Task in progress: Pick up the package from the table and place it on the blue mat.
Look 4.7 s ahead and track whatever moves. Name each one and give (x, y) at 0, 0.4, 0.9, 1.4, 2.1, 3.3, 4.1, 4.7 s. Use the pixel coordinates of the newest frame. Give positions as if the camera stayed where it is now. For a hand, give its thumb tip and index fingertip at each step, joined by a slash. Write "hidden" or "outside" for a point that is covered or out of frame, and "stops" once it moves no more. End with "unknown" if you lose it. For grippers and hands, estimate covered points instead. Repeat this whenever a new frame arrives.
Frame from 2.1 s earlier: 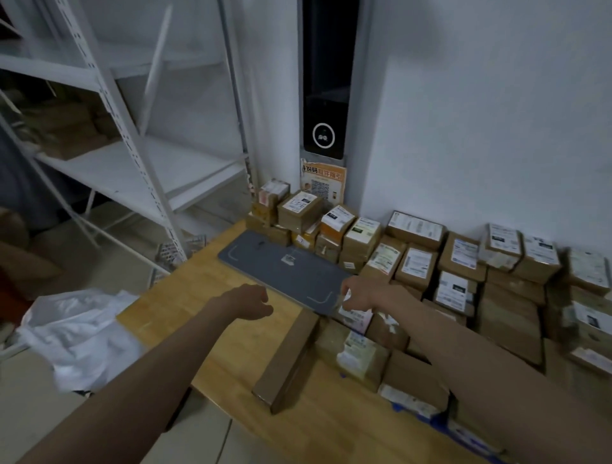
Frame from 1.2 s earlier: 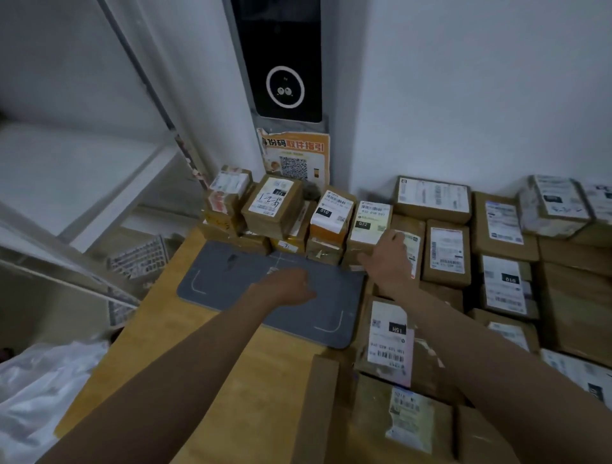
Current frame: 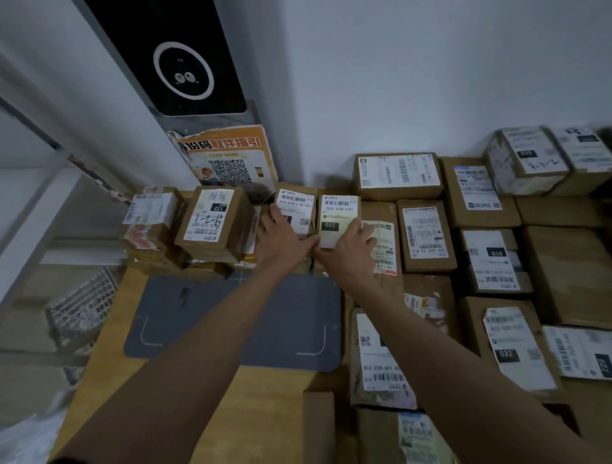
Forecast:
small box with orange tape: (295, 212) (283, 215) (286, 234) (351, 313) (450, 265) (396, 206) (399, 206) (392, 198)
small box with yellowish 032 label: (338, 220) (336, 217) (377, 237) (495, 324) (571, 268) (474, 156) stops
left hand: (319, 237)/(270, 203) (310, 241)/(252, 210) (317, 287)/(244, 230) (389, 395)/(307, 310) (514, 326)/(421, 266) (435, 230)/(377, 204) (391, 237)/(386, 181) (379, 218)/(356, 172)
right hand: (310, 243)/(356, 221) (312, 246)/(356, 217) (352, 291)/(420, 245) (477, 408)/(580, 355) (580, 328)/outside (468, 171)/(509, 151) (421, 220)/(430, 202) (416, 213)/(428, 200)

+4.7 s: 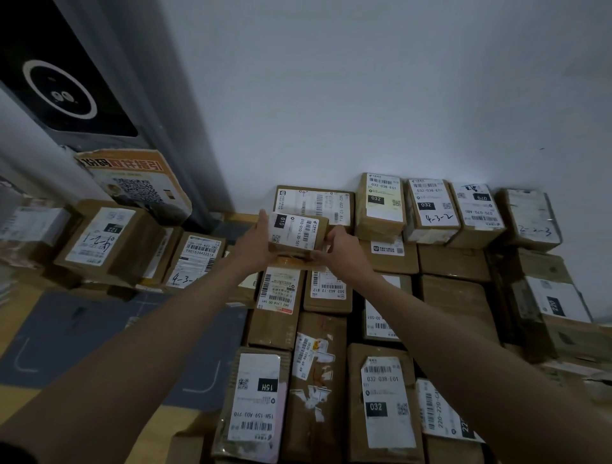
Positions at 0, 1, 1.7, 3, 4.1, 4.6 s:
long narrow cardboard box: (188, 450) (188, 450) (188, 450) outside (317, 397) (316, 353)
left hand: (279, 254)/(261, 205) (167, 463)/(155, 438) outside outside outside outside/(312, 456)
right hand: (312, 253)/(327, 241) (276, 428)/(289, 420) outside outside outside (328, 439)/(323, 425)

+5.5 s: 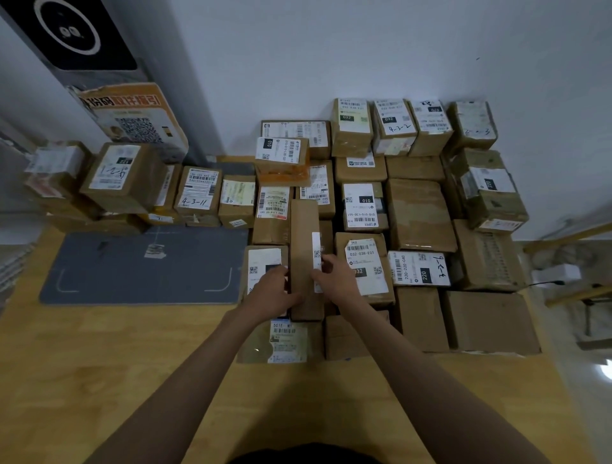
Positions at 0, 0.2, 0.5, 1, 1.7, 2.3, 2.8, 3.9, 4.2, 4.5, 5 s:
long narrow cardboard box: (306, 259) (306, 252) (304, 253) (304, 256) (311, 248) (326, 251) (342, 219) (355, 194) (350, 191) stops
left hand: (303, 293)/(299, 275) (304, 285)/(298, 264) (301, 288)/(293, 268) (304, 287)/(292, 270) (302, 286)/(295, 264) (294, 365)/(298, 298) (326, 284)/(323, 235) (303, 249)/(298, 206) (222, 278)/(215, 251) (132, 302)/(123, 276) (35, 240)/(37, 226)
right hand: (314, 270)/(313, 260) (314, 261)/(314, 250) (313, 263)/(313, 251) (307, 266)/(317, 251) (293, 264)/(318, 249) (307, 268)/(342, 254) (323, 234)/(356, 222) (336, 206)/(343, 190) (269, 254)/(259, 235) (200, 272)/(205, 255) (101, 228)/(130, 209)

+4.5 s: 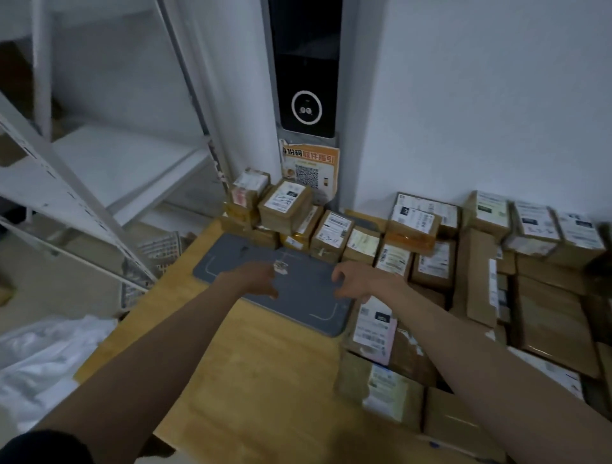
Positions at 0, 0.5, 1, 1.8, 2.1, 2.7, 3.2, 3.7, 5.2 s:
cardboard box marked 1-2-6: (286, 206) (286, 206) (287, 202) (294, 204) (294, 201) (335, 237) (394, 274) (465, 287) (531, 268)
left hand: (279, 295)/(274, 274) (230, 228)/(231, 220) (256, 192)/(228, 176) (254, 194)/(232, 177) (256, 190)/(242, 166) (299, 246)/(322, 216) (358, 291)/(380, 259) (468, 324)/(477, 281) (552, 276)/(538, 253)
right hand: (338, 292)/(340, 281) (274, 234)/(292, 228) (257, 200)/(295, 190) (259, 209)/(298, 190) (264, 205)/(304, 185) (317, 265)/(355, 206) (385, 318)/(439, 260) (505, 350)/(552, 281) (599, 287)/(597, 272)

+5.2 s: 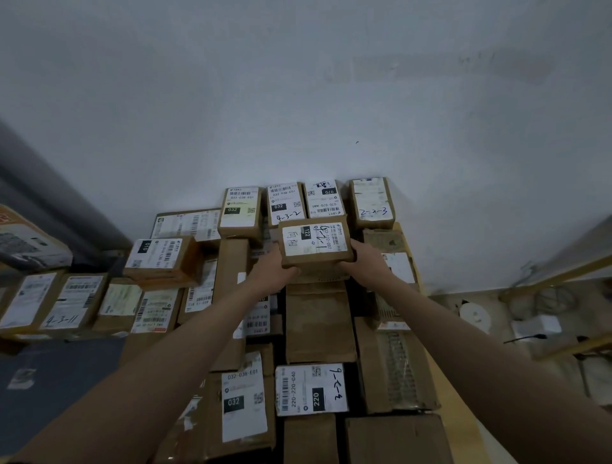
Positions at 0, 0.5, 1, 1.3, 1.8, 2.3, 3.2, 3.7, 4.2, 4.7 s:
left hand: (299, 268)/(287, 244) (295, 283)/(277, 250) (190, 366)/(181, 339) outside/(24, 451) outside outside outside outside outside outside
right hand: (339, 262)/(340, 244) (344, 265)/(351, 257) (259, 355)/(260, 321) (127, 438)/(147, 381) outside outside outside outside outside (21, 331)/(80, 307)

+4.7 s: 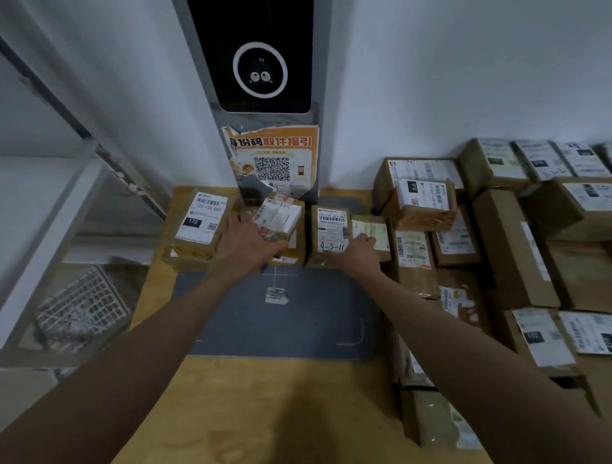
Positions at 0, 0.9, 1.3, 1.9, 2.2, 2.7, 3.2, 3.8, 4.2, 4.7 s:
small box with red-and-white tape: (276, 219) (259, 239) (277, 259) (384, 321) (422, 355) (464, 311) (461, 260) (454, 270) (433, 244) (428, 241)
cardboard box marked 4-3-11: (330, 235) (331, 247) (344, 281) (466, 341) (511, 371) (561, 325) (547, 248) (544, 216) (525, 218) (528, 220)
left hand: (288, 241)/(249, 219) (267, 269)/(228, 242) (285, 296)/(241, 254) (409, 386)/(348, 332) (464, 422)/(388, 365) (501, 375)/(438, 313) (474, 293)/(459, 268) (449, 287)/(444, 254) (425, 264)/(419, 231) (421, 255)/(412, 227)
right hand: (324, 251)/(360, 237) (312, 264)/(362, 246) (333, 315)/(379, 284) (488, 412)/(536, 367) (554, 452)/(594, 398) outside (582, 286)/outside (569, 247)/(608, 227) (547, 246)/(591, 223) (554, 248)/(597, 224)

